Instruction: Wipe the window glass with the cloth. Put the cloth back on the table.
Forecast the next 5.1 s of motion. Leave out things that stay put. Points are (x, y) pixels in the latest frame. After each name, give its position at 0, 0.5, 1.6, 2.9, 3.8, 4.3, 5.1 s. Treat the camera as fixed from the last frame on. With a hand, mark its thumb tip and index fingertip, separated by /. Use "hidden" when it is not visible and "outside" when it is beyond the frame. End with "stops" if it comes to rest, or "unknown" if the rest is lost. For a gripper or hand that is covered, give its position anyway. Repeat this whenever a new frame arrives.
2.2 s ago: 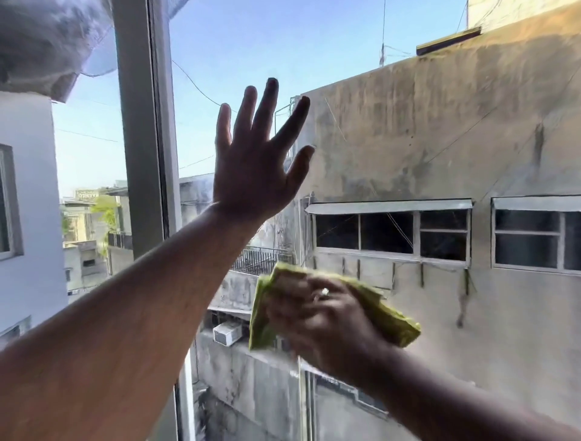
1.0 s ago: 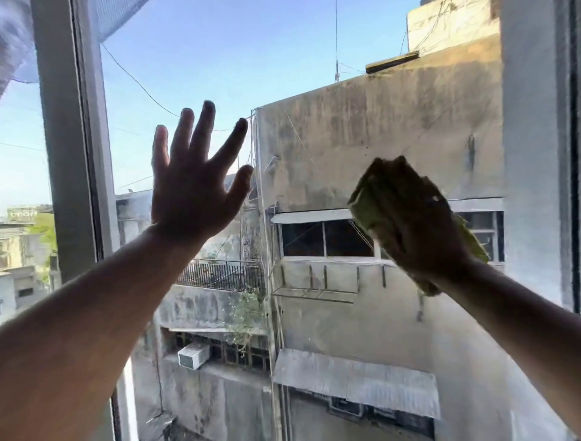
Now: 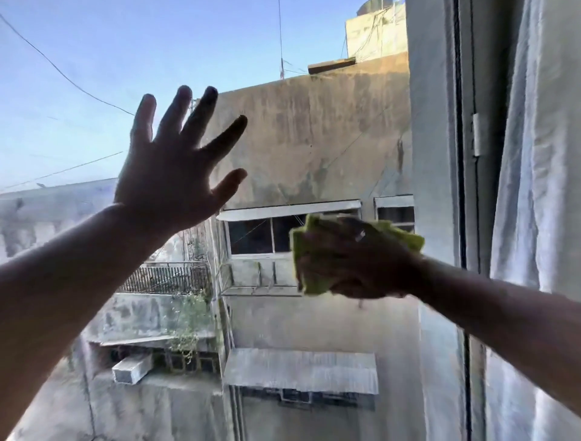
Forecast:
yellow-green cloth: (347, 252) (251, 361) (230, 231) (303, 230) (248, 282) (234, 376) hidden
left hand: (240, 168)/(234, 114) (240, 169)/(234, 115) (125, 133)/(115, 77) (65, 110)/(54, 50) (63, 115)/(53, 57) (217, 414)/(165, 365) unknown
right hand: (324, 274)/(299, 244) (226, 393)/(199, 377) (188, 226)/(178, 174) (278, 225)/(273, 176) (228, 303)/(194, 270) (205, 386)/(212, 336) unknown

